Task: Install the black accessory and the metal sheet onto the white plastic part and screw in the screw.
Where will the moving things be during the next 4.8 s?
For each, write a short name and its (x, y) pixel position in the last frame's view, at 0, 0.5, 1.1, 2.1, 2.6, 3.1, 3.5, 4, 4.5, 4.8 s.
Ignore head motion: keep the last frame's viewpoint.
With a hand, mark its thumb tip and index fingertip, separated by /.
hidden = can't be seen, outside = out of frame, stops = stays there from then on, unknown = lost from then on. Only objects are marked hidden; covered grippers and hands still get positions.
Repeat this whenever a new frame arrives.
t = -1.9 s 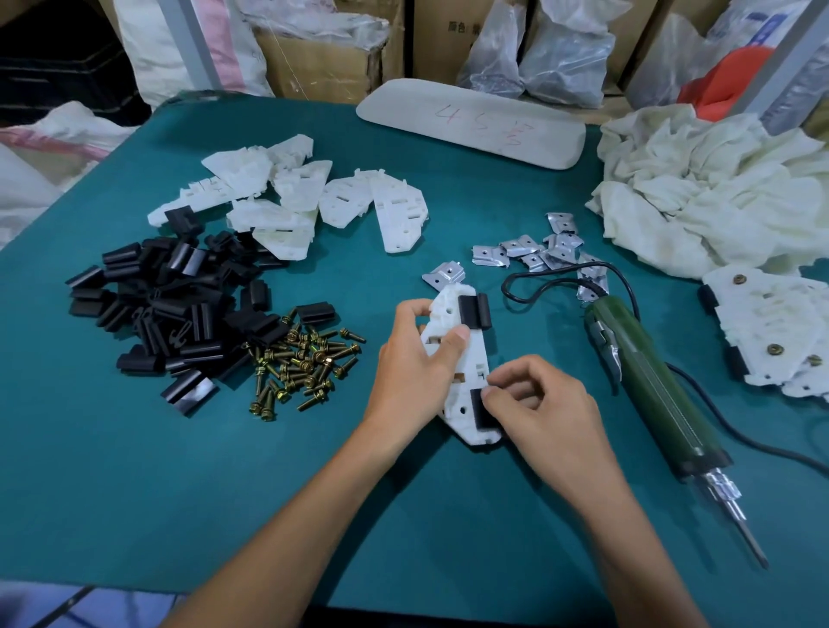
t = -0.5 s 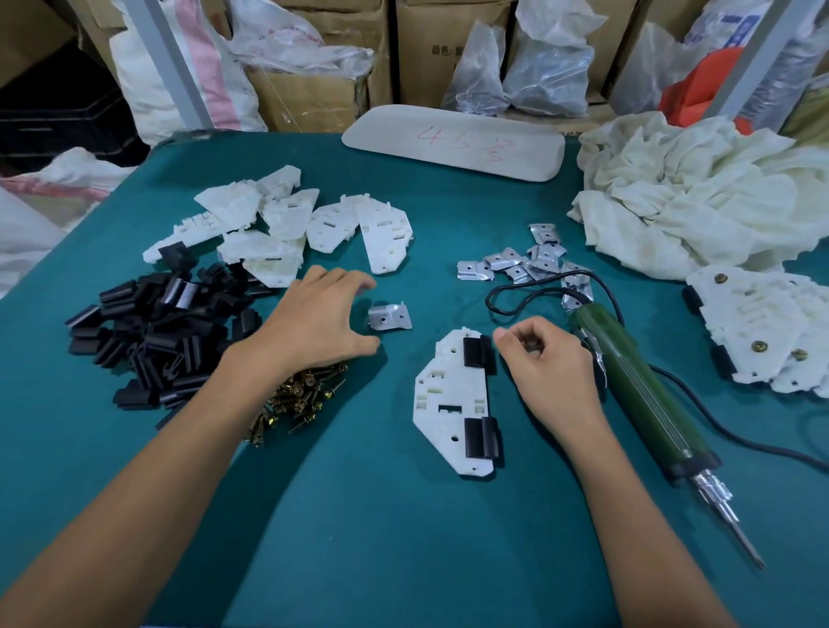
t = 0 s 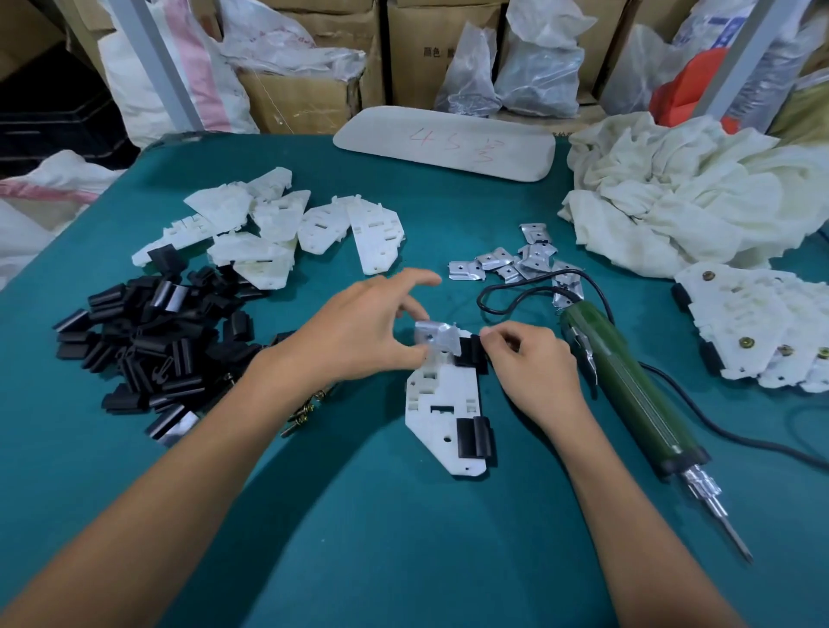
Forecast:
white plastic plate: (446, 404) (449, 408) (438, 392) (451, 401) (451, 401) (451, 401) (458, 402) (462, 325) (453, 309) (450, 311)
black plastic clip: (474, 438) (480, 441) (463, 440) (477, 436) (477, 436) (477, 436) (481, 438) (484, 406) (487, 374) (489, 354)
silver metal sheet: (437, 338) (452, 345) (456, 336) (456, 348) (456, 348) (456, 348) (456, 351) (477, 270) (469, 259) (465, 258)
silver metal sheet: (466, 271) (466, 271) (466, 271) (468, 269) (428, 296) (428, 384) (451, 436) (465, 371) (467, 358) (460, 361)
left hand: (430, 349)/(439, 279) (445, 362)/(460, 292) (443, 347)/(454, 354) (464, 278)/(463, 239) (423, 310)/(434, 265) (426, 405)/(441, 325) (460, 454)/(477, 363) (455, 388)/(446, 338) (456, 383)/(434, 333) (449, 383)/(431, 337)
right hand: (488, 326)/(486, 350) (477, 335)/(471, 337) (468, 332)/(480, 326) (492, 319)/(489, 326) (501, 315)/(497, 317) (516, 399)/(503, 407) (486, 433)/(481, 433) (484, 377)/(497, 361) (489, 361)/(494, 347) (489, 364)/(489, 345)

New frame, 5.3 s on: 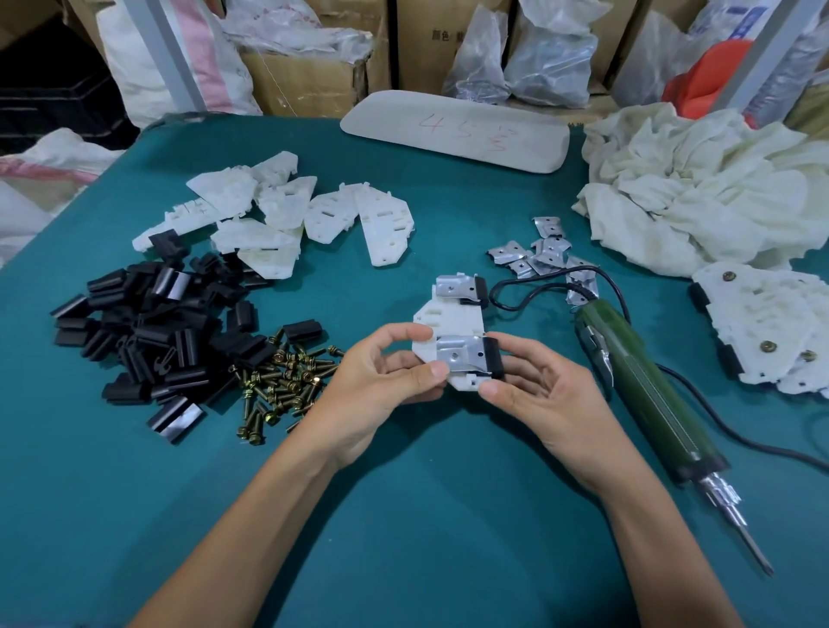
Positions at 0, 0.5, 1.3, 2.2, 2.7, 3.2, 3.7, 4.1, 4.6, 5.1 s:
white plastic plate: (451, 329) (451, 347) (439, 334) (432, 381) (455, 379) stops
black plastic clip: (494, 359) (491, 376) hidden (408, 407) stops
silver metal sheet: (462, 354) (461, 374) hidden hidden hidden hidden hidden hidden hidden hidden
brass screw: hidden hidden hidden (380, 358) (446, 364) (510, 371) stops
brass screw: hidden hidden hidden hidden (405, 340) (404, 351) (404, 360) (404, 368) (393, 372) (405, 368)
left hand: (442, 367)/(432, 336) (358, 322)/(353, 299) (363, 363)/(365, 352) (385, 368)/(384, 353) (399, 333)/(418, 321) (415, 332)/(434, 332) (391, 314)/(386, 317) (403, 355)/(414, 347) (411, 374)/(421, 367) (423, 367)/(427, 335)
right hand: (484, 389)/(483, 339) (492, 402)/(488, 352) (395, 377)/(432, 341) (431, 330)/(421, 332) (507, 326)/(496, 313) (510, 359)/(508, 349) (495, 377)/(493, 366) (503, 374)/(496, 364) (495, 383)/(497, 369) (517, 370)/(531, 365)

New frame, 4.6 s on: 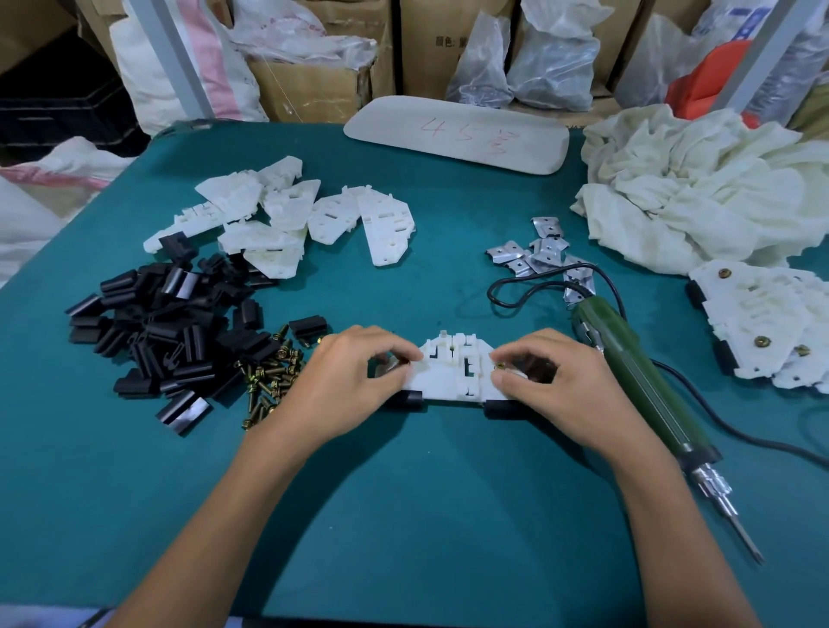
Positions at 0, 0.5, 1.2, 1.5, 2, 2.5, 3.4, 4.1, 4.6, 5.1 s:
white plastic plate: (451, 372) (451, 372) (468, 378) (469, 384) (467, 386) (468, 387) (467, 386) (469, 380) (439, 394) (480, 388)
black plastic clip: (405, 399) (405, 399) hidden hidden hidden hidden hidden hidden (474, 367) (505, 356)
brass screw: (499, 368) (501, 369) (500, 370) (501, 379) (501, 378) (500, 380) (490, 383) (489, 369) hidden hidden
brass screw: (392, 366) (404, 362) hidden hidden hidden hidden hidden hidden (476, 393) (519, 377)
green electric screwdriver: (645, 383) (645, 383) (652, 369) (641, 353) (723, 214) (648, 203) (597, 210) (674, 197) (705, 203) (715, 185)
left hand: (410, 369)/(421, 362) (422, 362)/(426, 331) (481, 414)/(458, 324) (480, 423)/(459, 330) (479, 425)/(460, 336) (478, 424)/(460, 335) (482, 424)/(461, 336) (474, 412)/(471, 351) (455, 448)/(444, 345) (504, 433)/(473, 345)
right hand: (492, 377)/(494, 363) (513, 364)/(526, 359) (633, 377)/(594, 375) (676, 318)/(599, 329) (683, 198)/(645, 202) (556, 211)/(562, 247) (511, 241)/(525, 262) (577, 203)/(582, 244) (594, 207)/(595, 247) (593, 193)/(600, 232)

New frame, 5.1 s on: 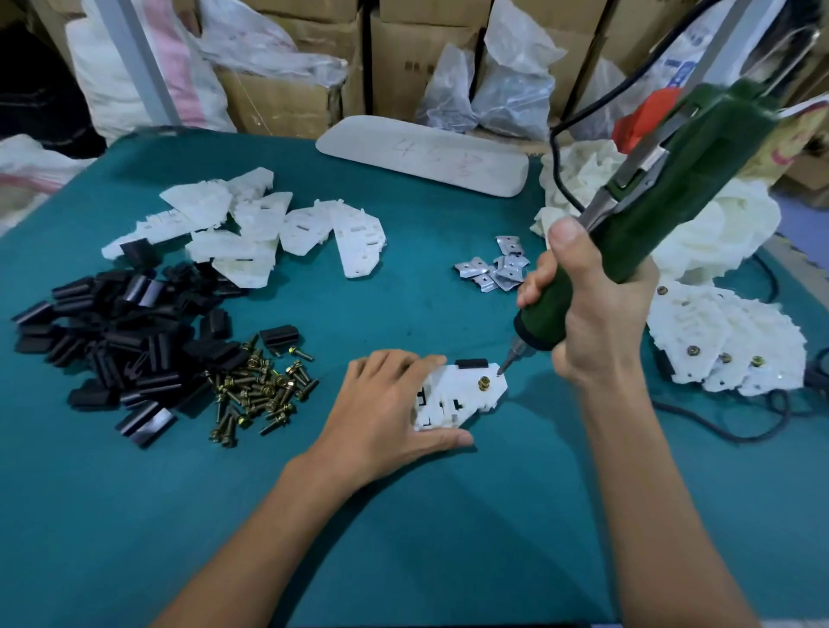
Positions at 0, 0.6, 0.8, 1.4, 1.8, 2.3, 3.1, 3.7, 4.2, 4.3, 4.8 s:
white plastic plate: (448, 395) (449, 396) (449, 398) (448, 396) (449, 397) (447, 400) (538, 348) (657, 311) (660, 334) stops
brass screw: hidden hidden hidden hidden hidden hidden (540, 398) (618, 375) (678, 357) stops
brass screw: (484, 383) (485, 385) (483, 385) (482, 385) (480, 387) (482, 393) (524, 282) (593, 289) (644, 294) stops
green electric screwdriver: (645, 214) (598, 227) (580, 233) (565, 235) (568, 240) (621, 223) (558, 474) (558, 474) (560, 414) (588, 407) (595, 408)
white plastic plate: (359, 240) (359, 240) (359, 240) (359, 240) (359, 240) (359, 240) (359, 240) (359, 240) (365, 228) (360, 229) (427, 420)
left hand: (471, 437)/(442, 354) (472, 434)/(441, 354) (469, 433)/(439, 353) (467, 427)/(439, 354) (466, 433)/(444, 354) (469, 445)/(443, 362) (510, 360)/(514, 322) (349, 272)/(347, 265) (356, 249)/(348, 249) (334, 235)/(338, 234) (374, 379)/(399, 366)
right hand: (548, 217)/(555, 250) (517, 246)/(524, 274) (501, 254)/(510, 280) (490, 257)/(502, 279) (505, 268)/(493, 285) (593, 208)/(577, 240) (548, 332)/(569, 281) (604, 316)/(627, 305) (539, 442)/(541, 357) (561, 433)/(572, 353) (427, 391)/(404, 382)

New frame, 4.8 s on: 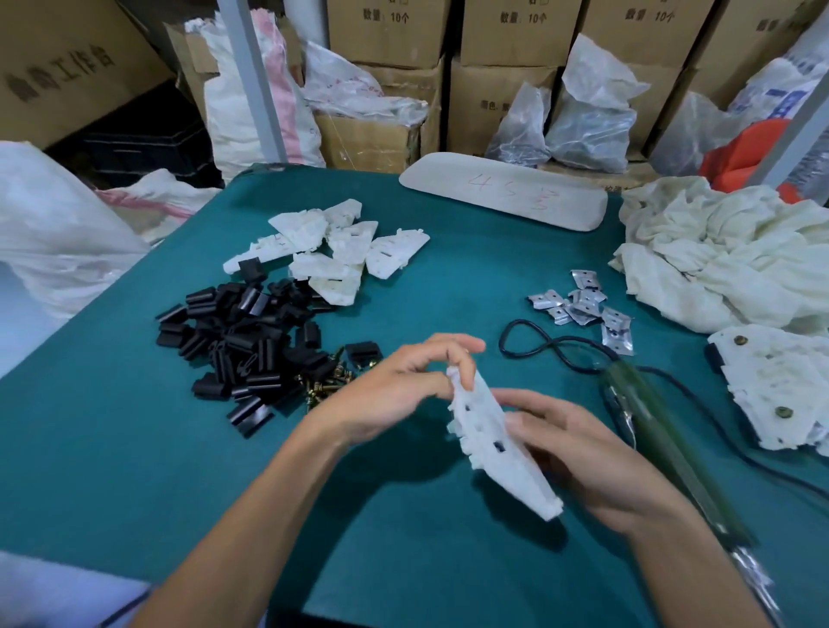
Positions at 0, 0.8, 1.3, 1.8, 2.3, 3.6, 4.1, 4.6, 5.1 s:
white plastic plate: (499, 443) (492, 419) (492, 419) (497, 416) (499, 409) (489, 396) (483, 396) (471, 391) (486, 405)
black plastic clip: hidden hidden (493, 345) (530, 365) (526, 365) (499, 346) (494, 349) (481, 346) (503, 363)
black plastic clip: (363, 354) (363, 354) (363, 354) (363, 354) (363, 354) (531, 431) (518, 434) (495, 429) (514, 438)
left hand: (452, 397)/(477, 387) (383, 330)/(374, 344) (507, 358)/(488, 331) (511, 396)/(474, 365) (498, 382)/(494, 343) (480, 366)/(474, 340) (480, 364)/(463, 333) (461, 360)/(443, 328) (398, 347)/(380, 326)
right hand: (501, 414)/(477, 403) (514, 368)/(511, 370) (507, 340)/(502, 340) (528, 363)/(522, 342) (529, 366)/(509, 349) (537, 429)/(514, 426) (523, 420)/(516, 411) (500, 424)/(499, 413) (517, 419)/(526, 414)

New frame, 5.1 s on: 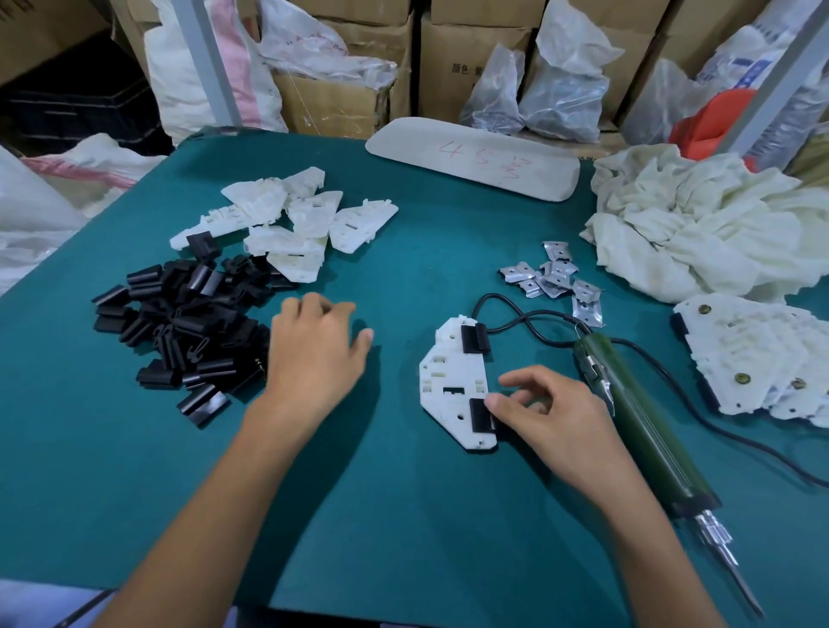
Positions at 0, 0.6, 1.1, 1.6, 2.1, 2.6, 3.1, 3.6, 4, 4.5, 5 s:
white plastic plate: (455, 385) (455, 385) (455, 385) (455, 385) (455, 385) (455, 385) (458, 385) (458, 381) (454, 373) (455, 389) (444, 413)
black plastic clip: (482, 416) (482, 416) (482, 416) (482, 416) (482, 416) (482, 416) (478, 422) (480, 423) (471, 420) (480, 432) (465, 441)
silver metal sheet: (517, 272) (517, 272) (518, 269) (542, 227) (496, 273) (440, 329) (460, 330) (467, 328) (472, 322) (465, 332) hidden
left hand: (365, 325)/(347, 303) (386, 332)/(380, 314) (383, 330)/(384, 314) (388, 340)/(389, 324) (451, 294)/(456, 356) (453, 348)/(434, 317) (476, 349)/(471, 309) (478, 355)/(464, 294) (463, 331)/(464, 348) (446, 320)/(427, 359) (550, 301)/(522, 267)
right hand: (489, 396)/(498, 390) (536, 273)/(537, 267) (507, 285)/(512, 268) (538, 249)/(535, 242) (455, 323)/(441, 304) (503, 339)/(490, 331) (479, 336)/(482, 328) (477, 336)/(490, 322) (483, 333)/(494, 318) (475, 335)/(486, 326) (487, 329)/(491, 340)

